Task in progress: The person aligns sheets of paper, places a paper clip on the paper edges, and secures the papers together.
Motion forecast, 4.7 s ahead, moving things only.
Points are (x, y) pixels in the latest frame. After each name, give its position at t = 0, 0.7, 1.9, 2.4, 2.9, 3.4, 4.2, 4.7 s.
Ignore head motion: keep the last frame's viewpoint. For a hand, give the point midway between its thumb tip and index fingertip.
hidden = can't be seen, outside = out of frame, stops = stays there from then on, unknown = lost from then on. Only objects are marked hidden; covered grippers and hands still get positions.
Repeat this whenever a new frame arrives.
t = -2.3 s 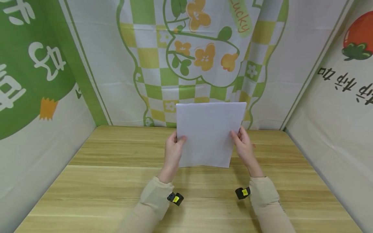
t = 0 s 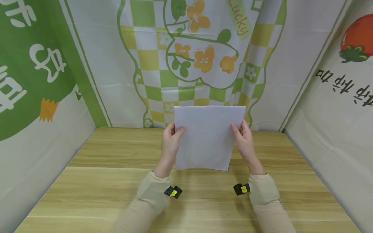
left hand: (179, 124) (179, 123) (176, 119) (176, 118) stops
right hand: (227, 120) (227, 119) (226, 117) (227, 115) (227, 114) stops

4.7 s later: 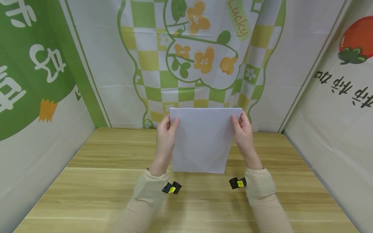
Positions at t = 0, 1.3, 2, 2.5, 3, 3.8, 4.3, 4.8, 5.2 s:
left hand: (174, 117) (172, 114) (173, 113) (176, 110) (174, 111) (175, 108) stops

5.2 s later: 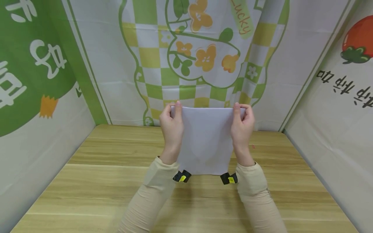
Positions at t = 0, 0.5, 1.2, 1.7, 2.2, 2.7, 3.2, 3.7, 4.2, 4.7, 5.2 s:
left hand: (176, 105) (175, 110) (174, 110) (172, 113) stops
right hand: (229, 106) (229, 107) (232, 110) (234, 110) (234, 110) (240, 112) (245, 117) (246, 124) (244, 131) (245, 133) (249, 138)

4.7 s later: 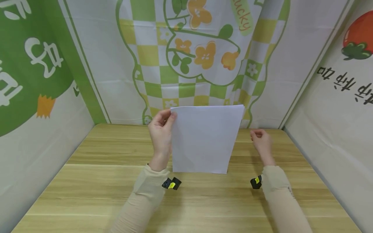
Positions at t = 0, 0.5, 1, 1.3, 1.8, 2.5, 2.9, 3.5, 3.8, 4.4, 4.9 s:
right hand: (246, 131) (249, 136) (250, 139) (249, 142) (248, 144) (247, 144) (247, 145) (247, 145) (247, 146) stops

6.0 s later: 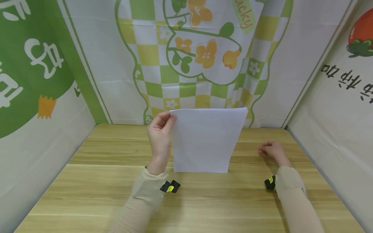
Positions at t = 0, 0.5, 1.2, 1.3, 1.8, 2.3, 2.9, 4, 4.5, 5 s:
small pink paper clip: (260, 151) (260, 147) (260, 141) (260, 140) (261, 136) (263, 132) (267, 126) (251, 111) (237, 109) (230, 107)
right hand: (254, 147) (254, 142) (253, 135) (253, 134) (254, 130) (256, 126) (260, 120) (244, 106) (231, 104) (223, 102)

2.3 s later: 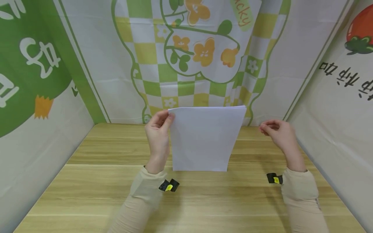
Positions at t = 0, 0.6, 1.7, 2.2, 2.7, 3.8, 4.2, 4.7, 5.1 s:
small pink paper clip: (262, 130) (265, 124) (249, 110) (235, 108) (228, 106) (203, 99) (197, 100) (192, 100) (190, 101)
right hand: (255, 124) (259, 119) (242, 105) (229, 102) (221, 100) (197, 95) (191, 96) (187, 96) (185, 96)

